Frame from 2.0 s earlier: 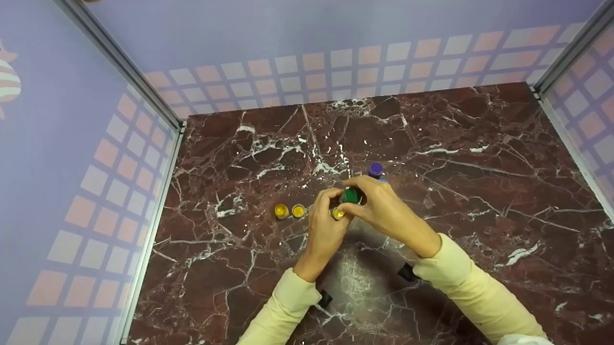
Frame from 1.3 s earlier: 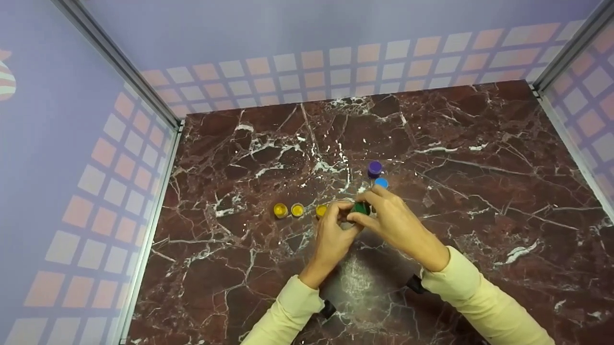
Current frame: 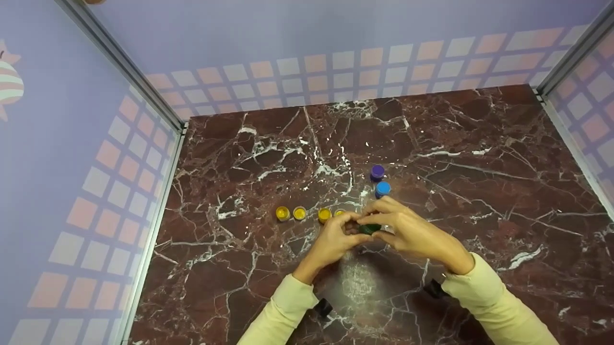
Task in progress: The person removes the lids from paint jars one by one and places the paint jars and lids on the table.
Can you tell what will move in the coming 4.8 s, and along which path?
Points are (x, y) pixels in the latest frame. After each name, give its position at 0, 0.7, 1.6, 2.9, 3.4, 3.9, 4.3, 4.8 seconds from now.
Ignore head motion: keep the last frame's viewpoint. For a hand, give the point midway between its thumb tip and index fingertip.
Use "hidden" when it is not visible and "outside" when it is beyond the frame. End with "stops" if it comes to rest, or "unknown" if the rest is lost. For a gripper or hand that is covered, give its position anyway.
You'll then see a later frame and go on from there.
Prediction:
green paint jar: (365, 229) (357, 217) (361, 214) (359, 219) (359, 224) (361, 228) (356, 215) (355, 212)
green paint jar lid: (371, 228) (361, 215) (368, 212) (366, 217) (366, 222) (368, 226) (358, 209) (357, 207)
left hand: (367, 225) (360, 215) (360, 211) (361, 217) (361, 221) (363, 223) (356, 212) (356, 208)
right hand: (362, 226) (360, 200) (357, 209) (353, 216) (356, 223) (358, 228) (362, 202) (357, 194)

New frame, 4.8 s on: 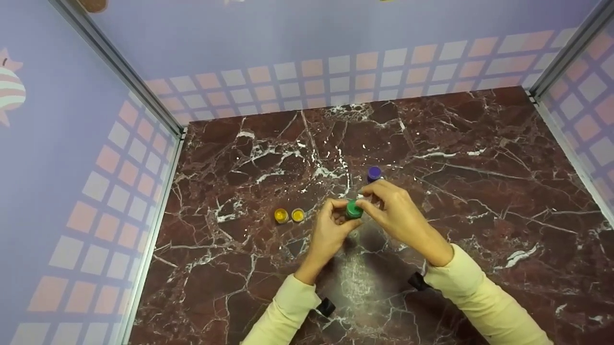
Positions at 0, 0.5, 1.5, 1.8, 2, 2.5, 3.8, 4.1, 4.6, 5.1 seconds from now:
green paint jar lid: (354, 207) (363, 207) (362, 215) (361, 219) (361, 223) hidden (358, 214) (362, 208) stops
left hand: (353, 208) (357, 211) (359, 213) (359, 216) (361, 218) (362, 221) (357, 212) stops
right hand: (354, 195) (348, 198) (350, 213) (351, 216) (353, 221) (353, 227) (353, 196) (349, 199) (350, 203) (352, 205)

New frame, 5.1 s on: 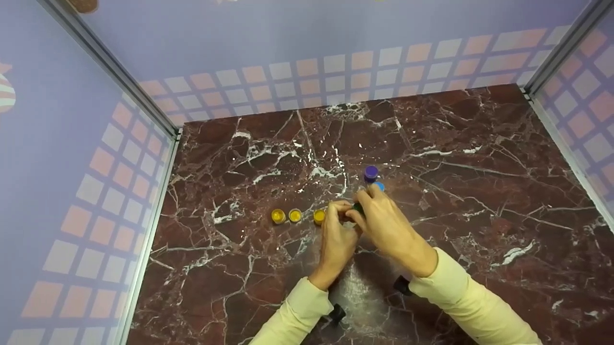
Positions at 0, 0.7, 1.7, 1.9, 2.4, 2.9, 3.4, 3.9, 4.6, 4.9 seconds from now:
green paint jar: (354, 210) (356, 214) (355, 224) (354, 226) (355, 228) (356, 216) (351, 209) stops
green paint jar lid: (359, 207) (362, 213) (360, 223) (360, 225) (361, 227) (361, 213) (353, 205) (359, 203) stops
left hand: (353, 211) (357, 215) (358, 221) (358, 222) (358, 223) (356, 215) (353, 205) (352, 210) stops
right hand: (349, 204) (350, 214) (352, 222) (352, 226) (353, 229) (347, 212) (351, 187) (346, 197) (349, 202) (351, 204)

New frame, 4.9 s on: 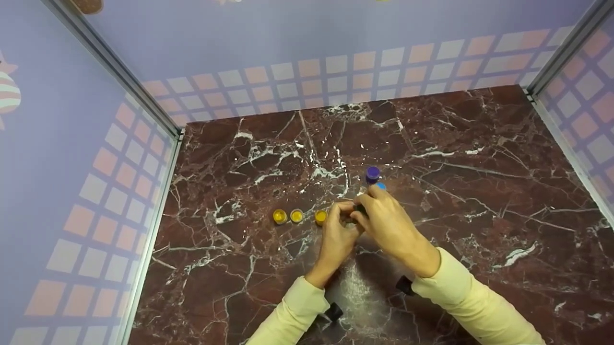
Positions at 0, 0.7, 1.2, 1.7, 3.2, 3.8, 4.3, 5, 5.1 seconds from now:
green paint jar: (356, 210) (357, 217) (358, 223) (360, 226) (356, 210) (358, 207) (357, 207) (359, 212) (358, 212)
green paint jar lid: (361, 208) (363, 215) (364, 221) (366, 225) (362, 205) (361, 204) (361, 205) (363, 210) (362, 211)
right hand: (352, 205) (354, 212) (354, 222) (354, 227) (353, 193) (353, 202) (354, 204) (354, 208) (354, 209)

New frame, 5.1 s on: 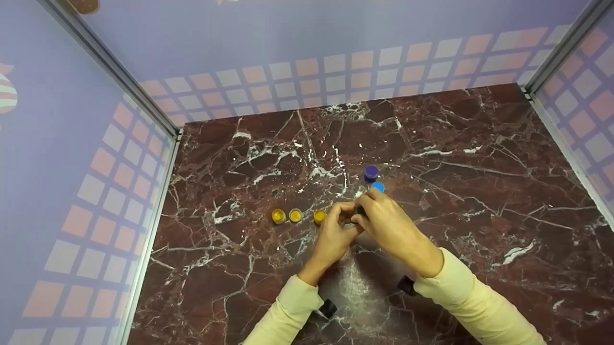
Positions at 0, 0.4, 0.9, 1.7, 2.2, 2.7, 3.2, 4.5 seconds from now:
green paint jar: (357, 212) (357, 215) (357, 220) (352, 216) (349, 212) (345, 211) (338, 213) (284, 234)
green paint jar lid: (361, 210) (362, 213) (362, 219) (360, 211) (359, 206) (358, 203) (352, 208) (312, 235)
left hand: (357, 213) (357, 215) (357, 218) (353, 214) (348, 210) (343, 207) (336, 210) (285, 230)
right hand: (352, 209) (352, 212) (353, 216) (350, 210) (353, 204) (352, 199) (346, 203) (306, 234)

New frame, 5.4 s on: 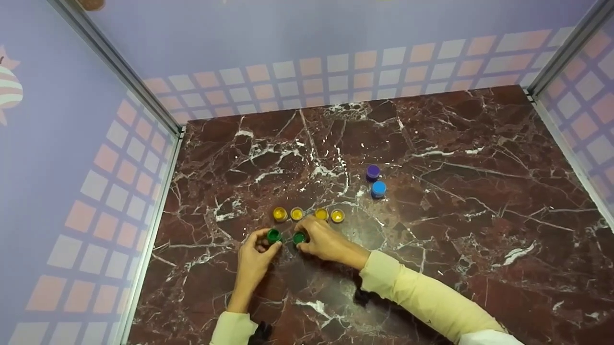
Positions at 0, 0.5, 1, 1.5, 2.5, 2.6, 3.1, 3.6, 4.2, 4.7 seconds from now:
left hand: (273, 233) (274, 233) (275, 233) (275, 234) (275, 235) (274, 236) (267, 231) (281, 223) (304, 221) (332, 208)
right hand: (294, 236) (292, 234) (294, 233) (294, 233) (293, 232) (293, 232) (303, 229) (333, 215) (369, 183) (371, 184)

